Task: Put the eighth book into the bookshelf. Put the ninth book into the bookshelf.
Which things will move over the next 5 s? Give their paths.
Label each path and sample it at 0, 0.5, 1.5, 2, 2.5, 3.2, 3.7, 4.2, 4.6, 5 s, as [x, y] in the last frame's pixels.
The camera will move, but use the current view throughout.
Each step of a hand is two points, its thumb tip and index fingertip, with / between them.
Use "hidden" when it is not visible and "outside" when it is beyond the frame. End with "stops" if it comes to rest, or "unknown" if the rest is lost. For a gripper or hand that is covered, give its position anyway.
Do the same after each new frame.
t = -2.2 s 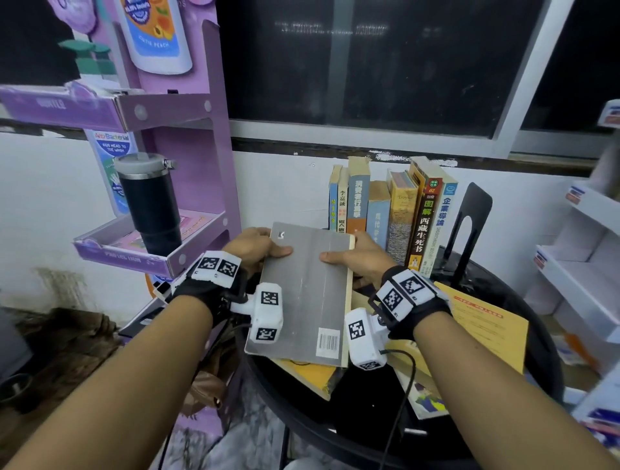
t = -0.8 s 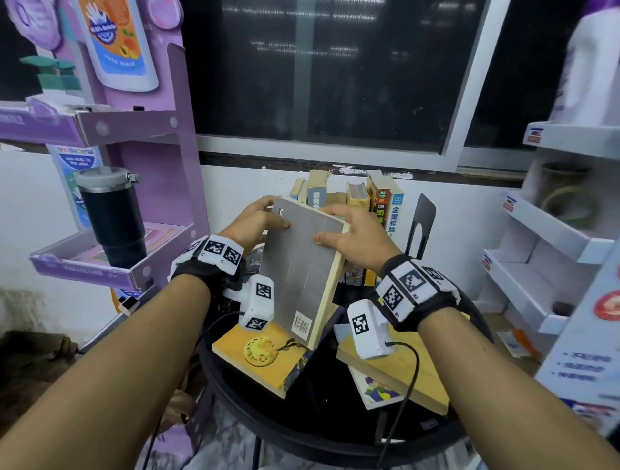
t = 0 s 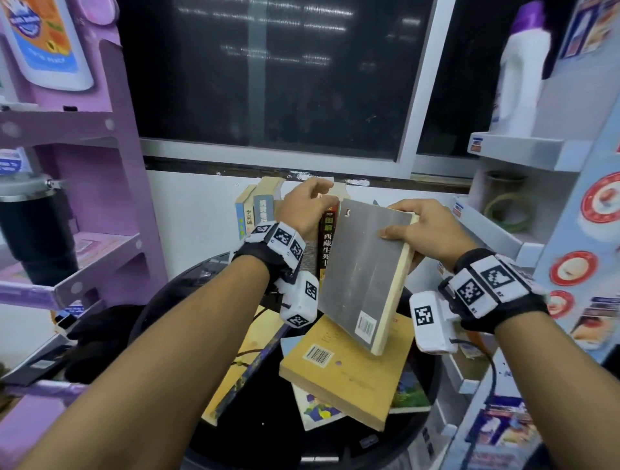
gray paperback book: [365, 273] [381, 244] [355, 240] [352, 242] [348, 243] [347, 243] [348, 242] stops
left hand: [334, 195]/[333, 185] [350, 203]/[345, 187] [339, 209]/[342, 188] [339, 209]/[341, 188] [338, 208]/[340, 188] [338, 209]/[342, 194] [339, 210]/[342, 191] [337, 223]/[330, 193] [344, 276]/[329, 255] [342, 317]/[324, 304]
right hand: [381, 232]/[381, 216] [391, 210]/[389, 204] [347, 210]/[351, 204] [347, 232]/[350, 202] [343, 245]/[350, 201] [342, 246]/[348, 199] [342, 245]/[353, 199] [345, 247]/[357, 224] [363, 285]/[381, 273] [373, 314]/[401, 309]

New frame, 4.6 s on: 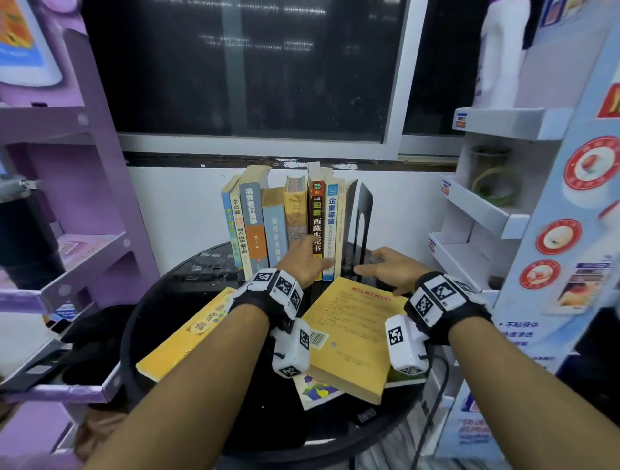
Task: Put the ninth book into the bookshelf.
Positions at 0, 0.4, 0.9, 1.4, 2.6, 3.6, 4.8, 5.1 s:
thick yellow paperback book: [351, 334] [351, 334] [354, 336] [355, 312] [357, 274] [372, 222] [349, 209] [346, 210]
left hand: [335, 259]/[319, 239] [336, 300]/[317, 288] [339, 310]/[320, 297] [333, 293]/[332, 284] [327, 218]/[324, 205] [352, 187]/[327, 168] [335, 196]/[328, 176] [337, 196]/[331, 176]
right hand: [355, 267]/[372, 254] [366, 295]/[393, 288] [369, 317]/[392, 312] [364, 286]/[399, 260] [377, 220]/[375, 204] [374, 184]/[381, 164] [345, 193]/[348, 170] [343, 235]/[343, 196]

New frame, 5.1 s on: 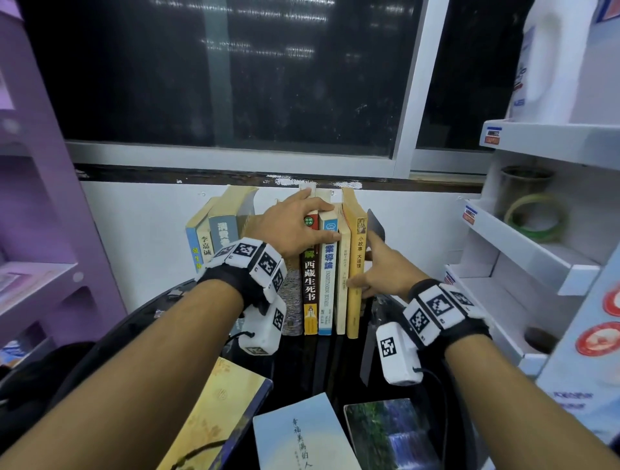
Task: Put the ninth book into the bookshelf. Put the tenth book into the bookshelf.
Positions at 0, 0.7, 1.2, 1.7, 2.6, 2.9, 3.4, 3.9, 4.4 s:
small pale blue book with colorful houses: [304, 441] [304, 441] [304, 441] [304, 441] [320, 438] [319, 439] [322, 398] [351, 358] [387, 318]
left hand: [340, 233]/[332, 205] [338, 233]/[331, 206] [335, 233]/[330, 205] [316, 271]/[312, 228] [294, 459]/[296, 387] [290, 455]/[293, 400] [295, 388]/[294, 362] [332, 304]/[333, 276] [359, 229]/[347, 194]
right hand: [347, 282]/[347, 230] [341, 286]/[346, 234] [339, 283]/[347, 232] [343, 312]/[348, 280] [312, 445]/[325, 396] [317, 452]/[324, 402] [328, 399]/[325, 356] [367, 340]/[363, 327] [400, 299]/[395, 290]

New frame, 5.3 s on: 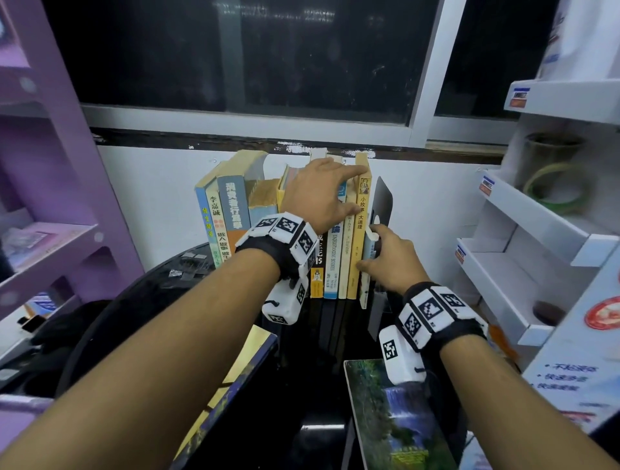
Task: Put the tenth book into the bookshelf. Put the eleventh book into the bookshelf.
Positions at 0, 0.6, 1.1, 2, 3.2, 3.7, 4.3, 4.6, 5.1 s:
small green book with waterfall cover: [397, 417] [397, 417] [397, 417] [397, 417] [390, 363] [398, 311] [383, 275] [372, 265] [369, 266]
left hand: [361, 204]/[361, 162] [361, 203]/[360, 163] [361, 202]/[360, 162] [359, 265]/[358, 235] [377, 351]/[378, 318] [376, 245]/[381, 220] [368, 210]/[372, 166] [363, 209]/[363, 169] [363, 208]/[364, 168]
right hand: [357, 263]/[364, 227] [358, 275]/[363, 219] [360, 275]/[362, 217] [376, 335]/[382, 303] [403, 349]/[414, 323] [407, 287]/[405, 283] [391, 256]/[388, 248] [364, 260]/[367, 242] [361, 266]/[359, 237]

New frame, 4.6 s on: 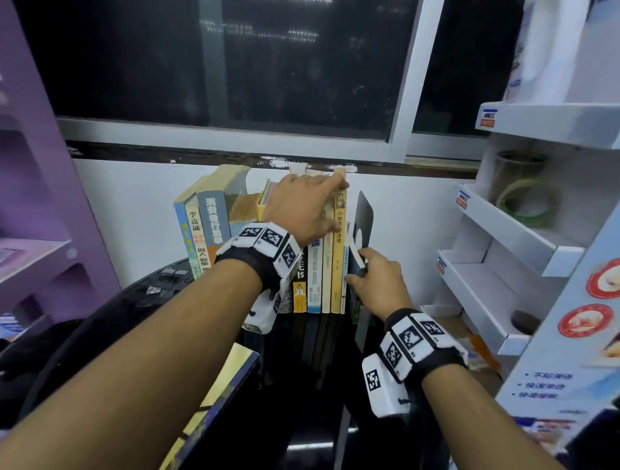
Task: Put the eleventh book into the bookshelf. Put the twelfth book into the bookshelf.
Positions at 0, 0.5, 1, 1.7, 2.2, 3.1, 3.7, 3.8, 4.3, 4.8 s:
yellow book with dark blue spine and gold medallion: [221, 392] [221, 392] [221, 392] [221, 392] [221, 392] [197, 403] [244, 338] [261, 332] [355, 316] [393, 308]
left hand: [344, 223]/[344, 185] [344, 222]/[344, 183] [344, 221]/[345, 182] [312, 251]/[328, 200] [214, 332]/[206, 294] [180, 379]/[165, 354] [224, 313]/[227, 295] [251, 306]/[242, 288] [322, 246]/[311, 225] [363, 240]/[350, 182]
right hand: [346, 273]/[349, 255] [344, 279]/[341, 250] [348, 280]/[341, 247] [350, 285]/[349, 270] [263, 337]/[284, 322] [203, 400]/[232, 381] [245, 315]/[251, 284] [265, 306]/[265, 275] [377, 281]/[375, 257] [419, 269]/[419, 251]

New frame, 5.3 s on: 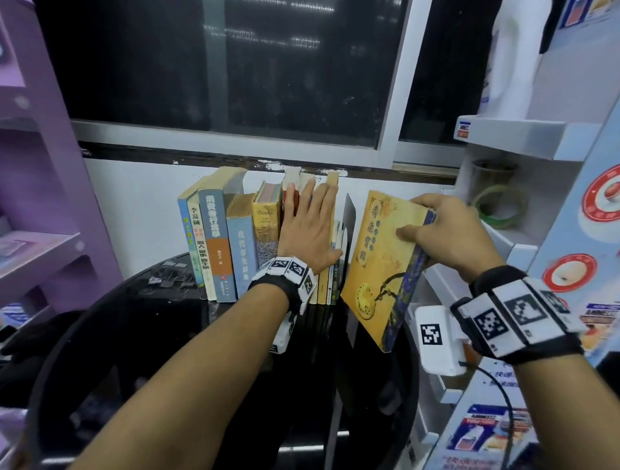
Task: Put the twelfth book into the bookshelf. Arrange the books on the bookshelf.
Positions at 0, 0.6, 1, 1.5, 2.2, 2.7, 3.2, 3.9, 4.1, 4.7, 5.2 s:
yellow book with dark blue spine and gold medallion: [386, 266] [376, 185] [370, 191] [349, 220] [342, 242] [340, 245] [340, 246] [342, 248] [338, 250] stops
left hand: [344, 248]/[330, 186] [347, 244]/[320, 191] [342, 251]/[319, 189] [341, 252]/[317, 187] [334, 253]/[321, 185] [336, 255]/[324, 189] [336, 256]/[326, 188] [238, 202]/[215, 164] [206, 231]/[185, 198] [219, 243]/[206, 211] [216, 244]/[204, 211]
right hand: [399, 226]/[400, 211] [400, 150]/[401, 132] [396, 168]/[397, 157] [364, 198]/[367, 174] [347, 214]/[351, 193] [344, 216]/[343, 200] [334, 218]/[339, 199] [340, 259]/[345, 229] [331, 256]/[344, 233] [333, 255]/[349, 235] [331, 254]/[343, 235]

